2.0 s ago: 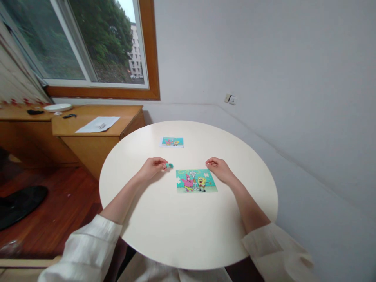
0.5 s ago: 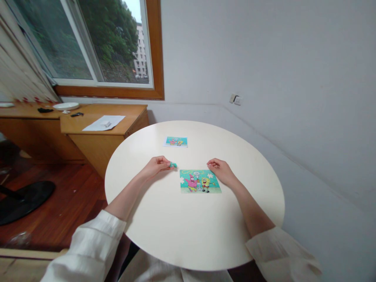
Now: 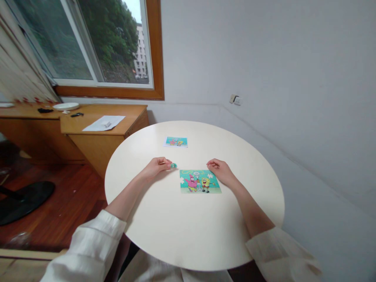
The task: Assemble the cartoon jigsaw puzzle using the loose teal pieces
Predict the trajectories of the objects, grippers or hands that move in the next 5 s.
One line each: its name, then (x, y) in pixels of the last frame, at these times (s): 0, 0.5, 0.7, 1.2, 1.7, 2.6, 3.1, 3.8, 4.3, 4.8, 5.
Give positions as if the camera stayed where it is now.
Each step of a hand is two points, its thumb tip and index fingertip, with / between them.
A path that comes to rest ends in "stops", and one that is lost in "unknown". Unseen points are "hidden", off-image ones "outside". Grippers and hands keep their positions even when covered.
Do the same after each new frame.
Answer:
teal puzzle piece: (174, 165) (174, 166) (175, 166) (191, 169) (197, 170) (211, 175) (211, 175) (211, 175) hidden hidden hidden
left hand: (172, 167)/(169, 167) (174, 167)/(170, 167) (174, 167)/(174, 162) (193, 170)/(188, 169) (196, 170)/(193, 171) (185, 177)/(182, 177) (184, 177)/(182, 177) (185, 175)/(182, 176) (169, 159)/(171, 159) (169, 166)/(176, 166) (169, 166)/(174, 167)
right hand: (208, 167)/(207, 167) (208, 166)/(207, 167) (208, 166)/(207, 167) (203, 166)/(200, 167) (198, 169)/(196, 168) (208, 174)/(208, 174) (208, 174)/(209, 175) (209, 175)/(212, 170) (209, 168)/(214, 167) stops

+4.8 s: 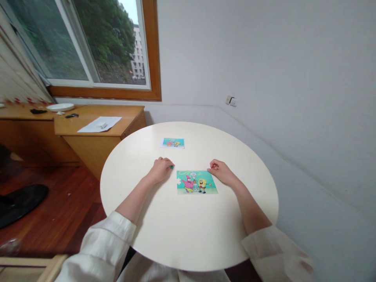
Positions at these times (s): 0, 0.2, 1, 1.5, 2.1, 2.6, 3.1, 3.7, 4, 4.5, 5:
teal puzzle piece: (172, 167) (172, 167) (174, 166) (177, 168) (179, 173) (180, 176) stops
left hand: (168, 168)/(175, 168) (168, 168)/(173, 168) (172, 169)/(172, 169) (176, 170)/(176, 170) (180, 174)/(175, 174) (181, 178)/(180, 177) (181, 180)/(179, 180) (181, 180)/(179, 180) (180, 179)/(179, 181) (180, 180)/(181, 181) (179, 181)/(182, 174)

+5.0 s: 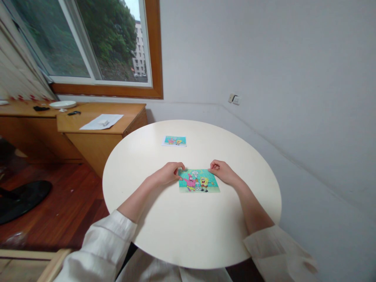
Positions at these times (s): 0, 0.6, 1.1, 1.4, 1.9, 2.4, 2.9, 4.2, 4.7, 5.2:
cartoon jigsaw puzzle: (199, 180) (199, 180) (199, 180) (199, 180) (199, 180) (199, 180) (192, 176) (189, 174) (188, 169) (187, 165)
left hand: (181, 179)/(184, 173) (177, 180)/(178, 178) (179, 179)/(181, 181) (179, 179)/(181, 181) (180, 178)/(181, 180) (193, 176)/(195, 170) (194, 185)/(197, 174) (177, 186)/(179, 164) (176, 180)/(178, 163) (173, 172)/(178, 158)
right hand: (207, 170)/(211, 170) (207, 172)/(211, 171) (207, 172)/(211, 172) (207, 172)/(211, 172) (207, 171)/(210, 171) (210, 167)/(211, 167) (211, 163)/(210, 163) (199, 185)/(198, 161) (197, 178)/(198, 159) (195, 172)/(197, 159)

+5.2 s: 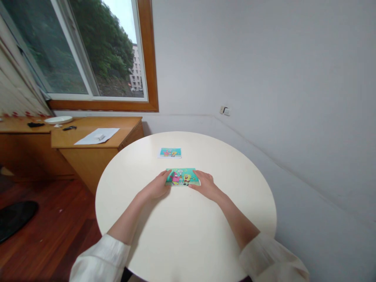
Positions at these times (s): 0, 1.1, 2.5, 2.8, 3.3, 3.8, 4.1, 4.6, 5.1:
left hand: (168, 185)/(173, 171) (168, 180)/(169, 170) (172, 209)/(174, 189) unknown
right hand: (190, 185)/(192, 171) (190, 179)/(192, 169) (192, 209)/(189, 187) (190, 210)/(187, 190) unknown

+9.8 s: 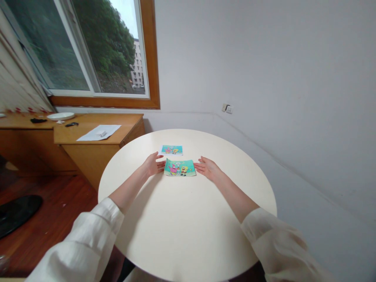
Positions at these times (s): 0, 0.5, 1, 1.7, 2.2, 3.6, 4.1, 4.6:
left hand: (158, 154)/(162, 157) (160, 154)/(164, 157) (160, 154)/(165, 157) (160, 154)/(165, 157) (161, 154)/(166, 158) (161, 155)/(172, 156) (172, 158)/(177, 155) (169, 157)/(176, 155)

